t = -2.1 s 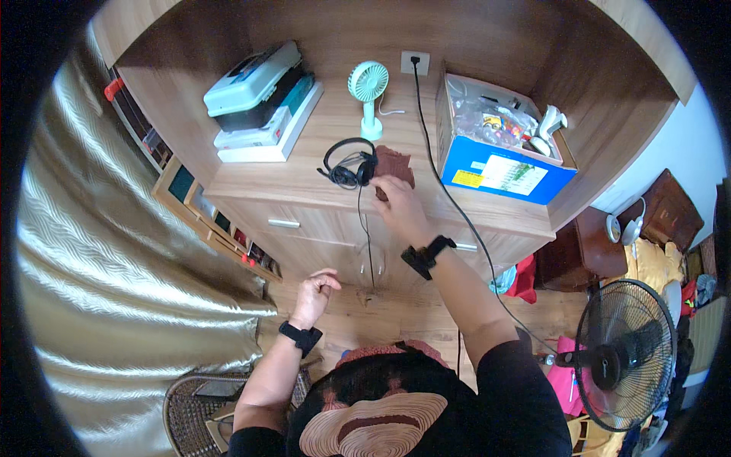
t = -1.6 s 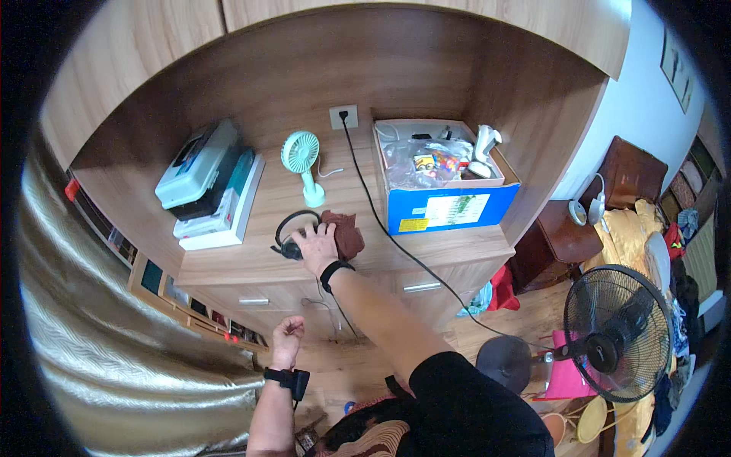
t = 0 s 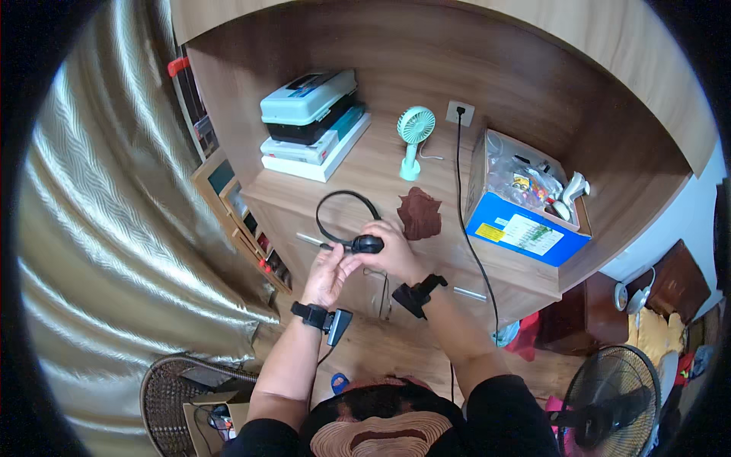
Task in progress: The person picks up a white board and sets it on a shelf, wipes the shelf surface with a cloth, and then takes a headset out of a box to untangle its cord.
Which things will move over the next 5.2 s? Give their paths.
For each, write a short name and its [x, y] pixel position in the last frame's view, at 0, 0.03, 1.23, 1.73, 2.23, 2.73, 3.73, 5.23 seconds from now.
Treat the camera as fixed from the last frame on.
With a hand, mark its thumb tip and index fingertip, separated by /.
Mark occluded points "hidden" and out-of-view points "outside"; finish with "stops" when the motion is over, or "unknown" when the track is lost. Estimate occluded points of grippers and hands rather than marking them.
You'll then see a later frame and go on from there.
black wired headset: [354, 231] [353, 230] [345, 405] [264, 322] [293, 324] [300, 349] [308, 309] [297, 261]
left hand: [337, 245]/[346, 244] [336, 244]/[345, 243] [320, 357]/[321, 356] [283, 379]/[297, 380] [298, 375]/[301, 379] [306, 344]/[315, 356] [305, 304]/[308, 301] [297, 284]/[302, 272]
right hand: [359, 260]/[362, 234] [359, 258]/[363, 232] [392, 379]/[372, 370] [304, 295]/[288, 298] [327, 329]/[320, 309] [338, 369]/[320, 343] [351, 338]/[329, 314] [308, 299]/[314, 276]

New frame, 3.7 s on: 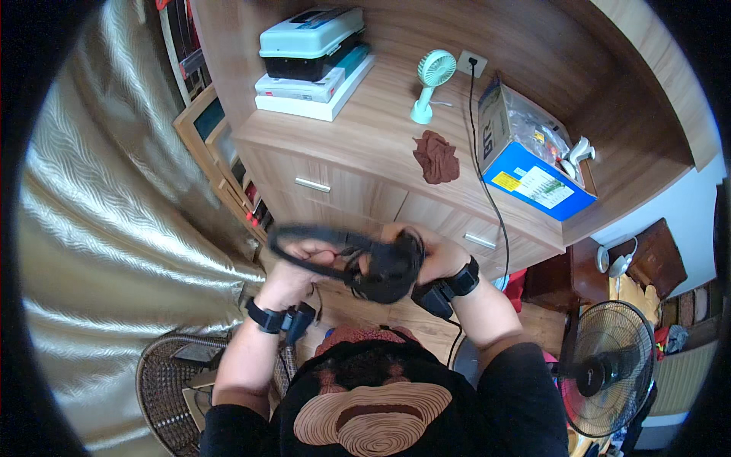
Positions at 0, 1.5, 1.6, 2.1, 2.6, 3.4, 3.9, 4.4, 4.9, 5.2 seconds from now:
black wired headset: [360, 260] [340, 199] [345, 198] [392, 175] [399, 138] [370, 134] [411, 112] [473, 86] stops
left hand: [330, 256]/[334, 252] [316, 233]/[324, 218] [319, 230]/[324, 217] [351, 209]/[357, 199] [347, 161]/[353, 147] [337, 134]/[335, 130] [380, 125]/[383, 108] [526, 148]/[528, 127] [512, 109]/[513, 108] [527, 99]/[526, 97]
right hand: [409, 290]/[376, 265] [341, 249]/[345, 221] [344, 246]/[349, 221] [378, 223]/[385, 194] [374, 182]/[383, 152] [446, 154]/[446, 131] [544, 184]/[548, 179] [540, 162]/[536, 130] [552, 145]/[547, 138] [539, 146]/[537, 110]

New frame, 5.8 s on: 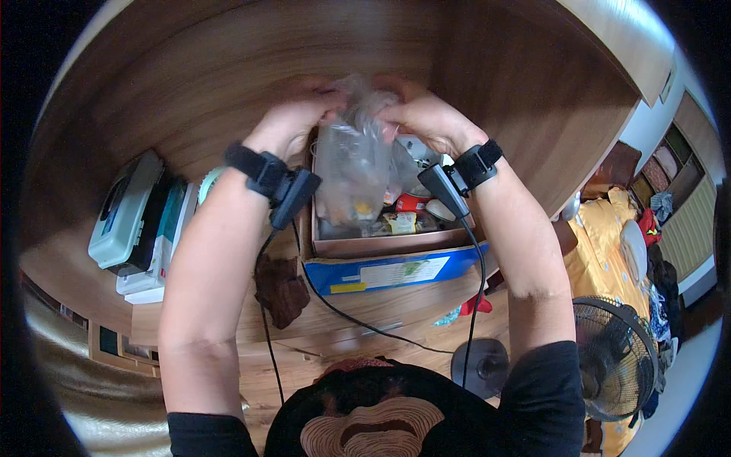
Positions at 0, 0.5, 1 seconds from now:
clear plastic bag of colorful items: [356, 158] [371, 140] [361, 136]
left hand: [345, 93]/[347, 95] [366, 169]/[331, 122] [343, 123]/[350, 121]
right hand: [379, 110]/[371, 102] [370, 62]/[361, 60] [330, 88]/[319, 70]

